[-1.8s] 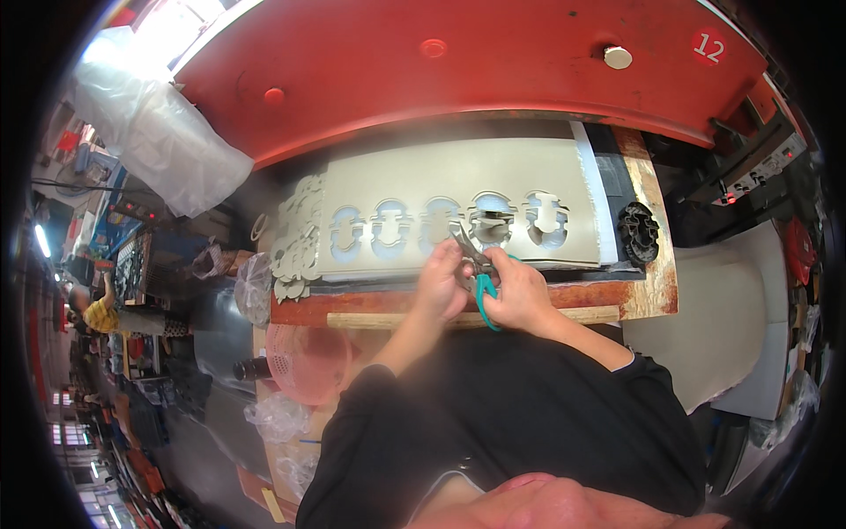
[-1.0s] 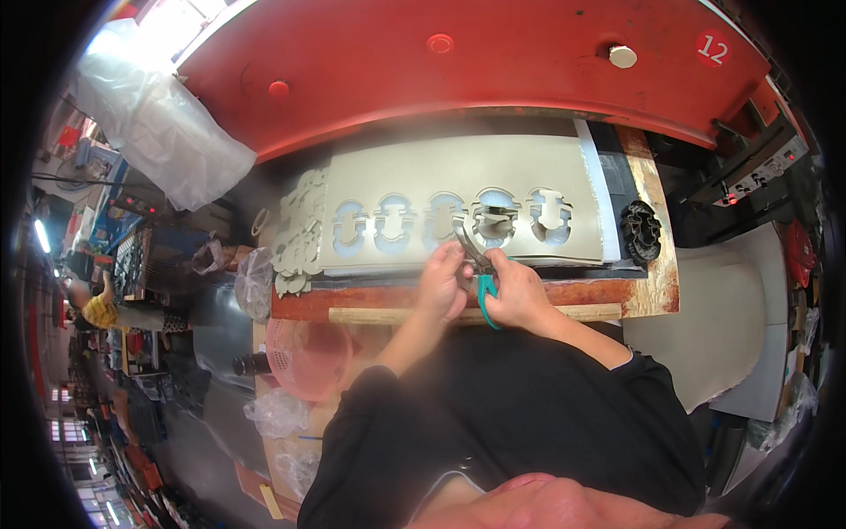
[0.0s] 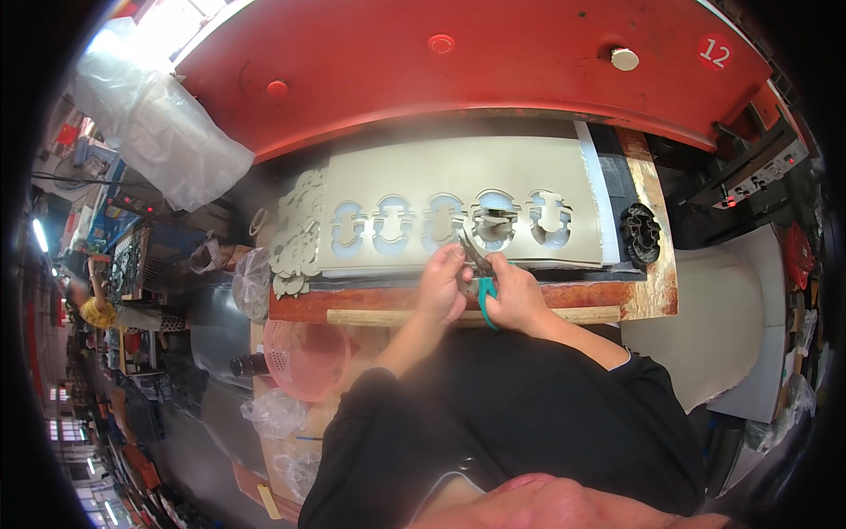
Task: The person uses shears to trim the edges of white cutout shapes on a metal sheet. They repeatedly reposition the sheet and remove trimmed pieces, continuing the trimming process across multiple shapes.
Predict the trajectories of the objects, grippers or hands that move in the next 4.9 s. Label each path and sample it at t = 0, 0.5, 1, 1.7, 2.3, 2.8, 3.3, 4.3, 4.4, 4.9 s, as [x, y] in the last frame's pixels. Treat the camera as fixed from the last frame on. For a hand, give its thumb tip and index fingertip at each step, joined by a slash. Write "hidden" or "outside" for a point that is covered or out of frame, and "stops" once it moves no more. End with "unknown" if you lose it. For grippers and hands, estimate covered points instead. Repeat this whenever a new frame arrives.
teal-handled shears: [484, 275] [483, 275] [483, 276] [484, 272] [511, 247] [496, 274] [484, 271] stops
right hand: [485, 290]/[487, 261] [484, 290]/[487, 261] [483, 288]/[486, 263] [482, 284]/[484, 263] [492, 261]/[504, 240] [485, 293]/[485, 265] stops

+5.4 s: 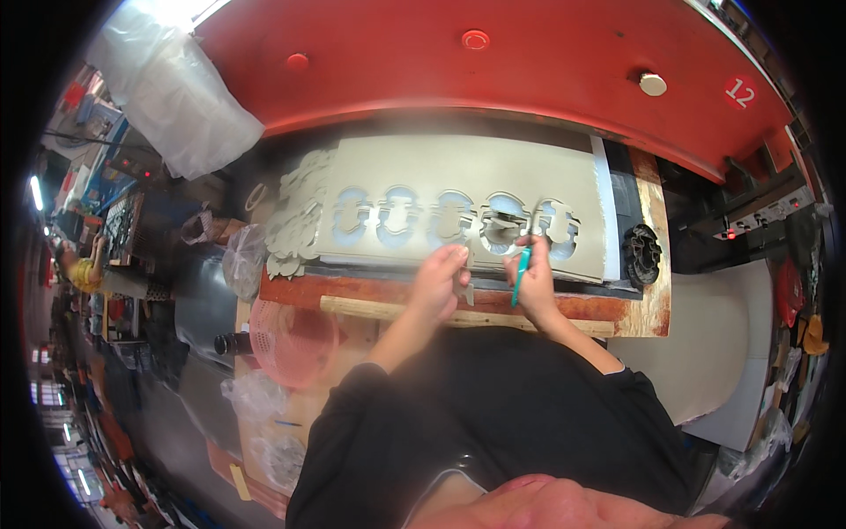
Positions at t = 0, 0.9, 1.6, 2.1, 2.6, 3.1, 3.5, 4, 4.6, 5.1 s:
teal-handled shears: [525, 254] [488, 279] [488, 279] [489, 280] [523, 258] [531, 234] [535, 235] [559, 248] [563, 187] [571, 170]
off-white cutout piece: [468, 275] [462, 271] [470, 270] [471, 270] [461, 276] [475, 274] [499, 270] [467, 274] [500, 283] [516, 284]
left hand: [462, 249]/[466, 250] [465, 248]/[468, 247] [466, 252]/[470, 249] [467, 254]/[471, 249] [467, 250]/[471, 250] [489, 249]/[489, 255] [496, 240]/[499, 243] [470, 245]/[468, 239] [478, 288]/[486, 275] [494, 274]/[504, 261]
right hand: [503, 258]/[516, 244] [487, 292]/[489, 266] [488, 291]/[492, 266] [486, 292]/[493, 268] [500, 265]/[514, 248] [511, 241]/[517, 226] [512, 242]/[522, 226] [547, 252]/[559, 233] [555, 198]/[565, 177] [554, 184]/[566, 166]

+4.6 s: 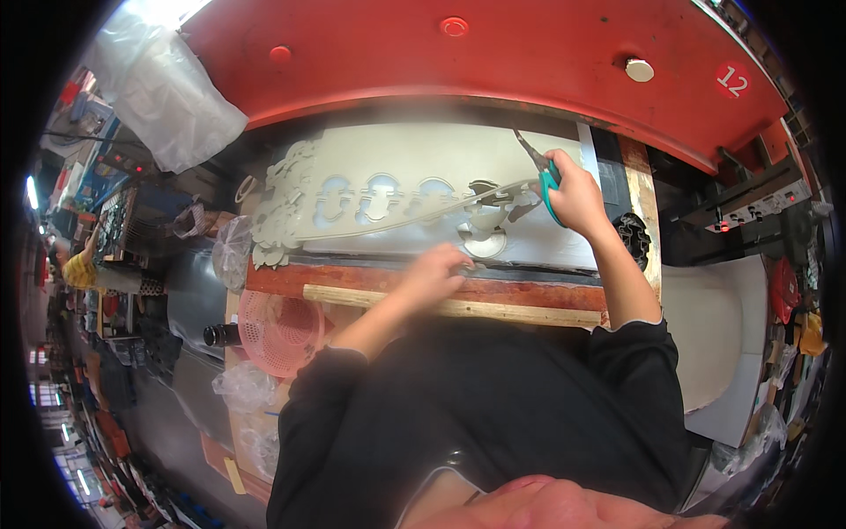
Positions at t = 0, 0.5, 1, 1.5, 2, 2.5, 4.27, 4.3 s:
teal-handled shears: [546, 173] [554, 157] [553, 153] [551, 150] [546, 151] [531, 148] stops
off-white cutout piece: [471, 267] [486, 268] [503, 268] stops
off-white cutout piece: [485, 243] [489, 246] [485, 256] [508, 259] stops
left hand: [460, 276]/[468, 263] [476, 263]/[486, 249] [470, 254]/[476, 244] [498, 243]/[500, 236] [502, 262]/[498, 254] [494, 251]/[493, 242] [443, 254]/[444, 236] [443, 254]/[443, 236]
right hand: [538, 185]/[548, 164] [537, 171]/[549, 152] [538, 169]/[548, 151] [532, 164]/[546, 146] [529, 163]/[545, 145] [534, 153]/[538, 138] [523, 157]/[532, 141] [523, 157]/[532, 141]

